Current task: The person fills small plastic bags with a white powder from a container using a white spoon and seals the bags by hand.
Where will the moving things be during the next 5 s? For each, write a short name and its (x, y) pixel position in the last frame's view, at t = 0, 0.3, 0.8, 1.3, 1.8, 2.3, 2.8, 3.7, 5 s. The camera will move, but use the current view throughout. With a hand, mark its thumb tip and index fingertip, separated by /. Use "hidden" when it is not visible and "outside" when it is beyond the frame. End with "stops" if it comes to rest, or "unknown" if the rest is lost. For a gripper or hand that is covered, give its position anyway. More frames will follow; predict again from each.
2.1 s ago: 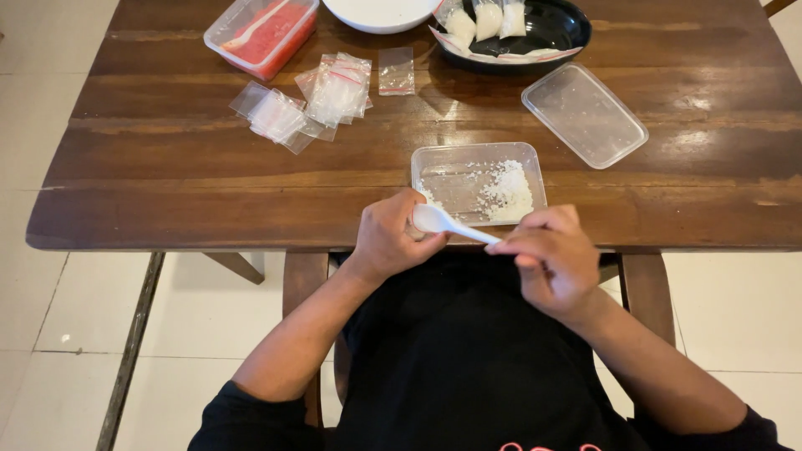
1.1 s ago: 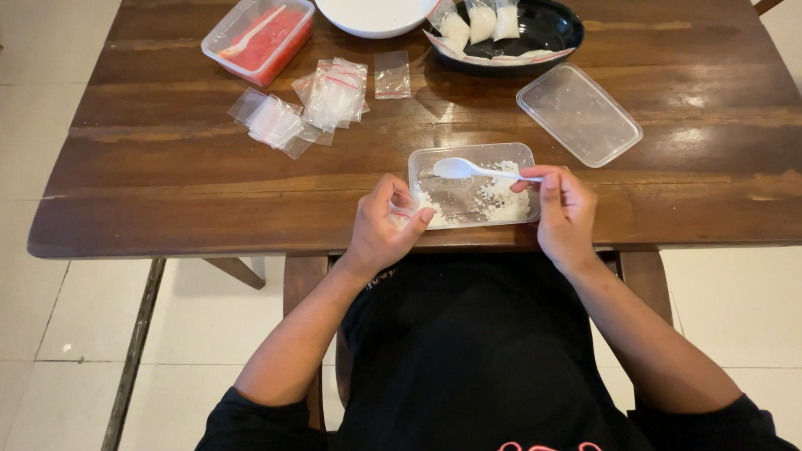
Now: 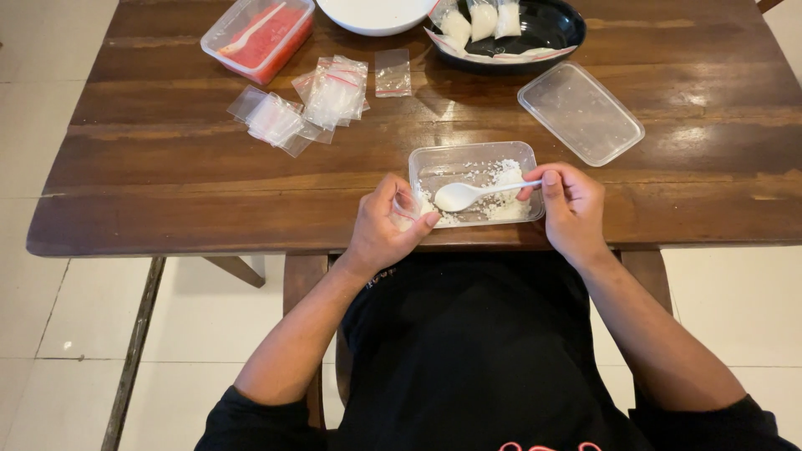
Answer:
white plastic spoon: (484, 190) (480, 188) (487, 181) (485, 196) (466, 212) (434, 211) (467, 183) (473, 189) (484, 159)
left hand: (436, 216)/(407, 201) (434, 224)/(405, 203) (431, 215)/(405, 202) (443, 226)/(408, 213) (447, 228)/(410, 213) (442, 221)/(409, 206) (438, 216)/(405, 205) stops
right hand: (546, 169)/(523, 181) (539, 171)/(516, 177) (559, 167)/(535, 167) (576, 191)/(545, 184) (537, 221)/(511, 209) (455, 207)/(441, 209) (515, 176)/(498, 174) (503, 159)/(487, 168) (543, 131)/(523, 136)

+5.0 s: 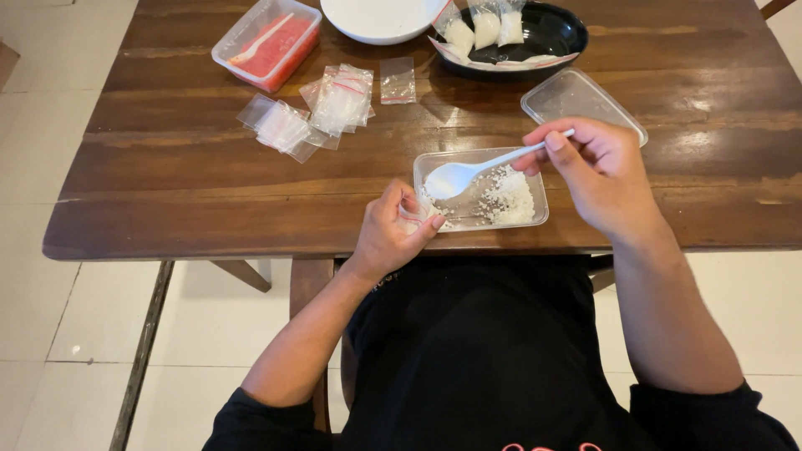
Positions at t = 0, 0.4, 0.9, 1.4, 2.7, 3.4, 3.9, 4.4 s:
white plastic spoon: (489, 164) (471, 179) (453, 206) (473, 177) (491, 187) (492, 172) (486, 162) (441, 210)
right hand: (546, 136)/(527, 142) (524, 158)/(505, 161) (488, 205)/(467, 207) (525, 161)/(506, 163) (523, 156)/(507, 169) (533, 135)/(516, 148) (546, 128)/(524, 137) (478, 206)/(460, 212)

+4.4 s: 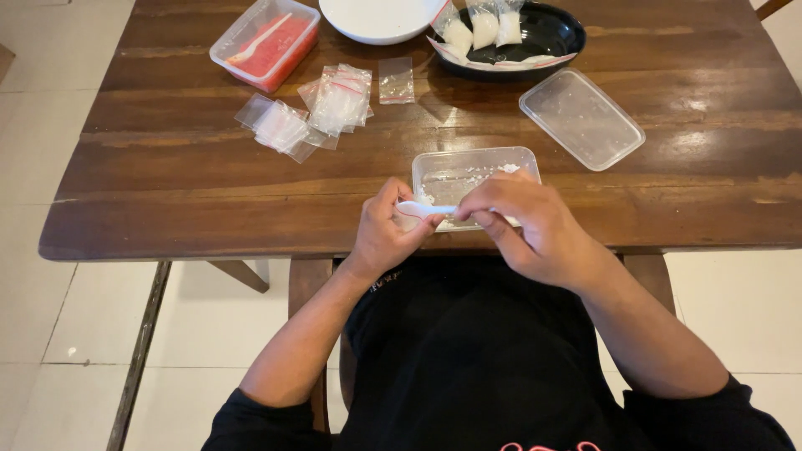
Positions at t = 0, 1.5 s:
small clear zip bag with red seal: (407, 219) (503, 177)
left hand: (439, 217)/(409, 207) (496, 154)/(484, 153)
right hand: (477, 205)/(459, 211) (511, 191)/(522, 170)

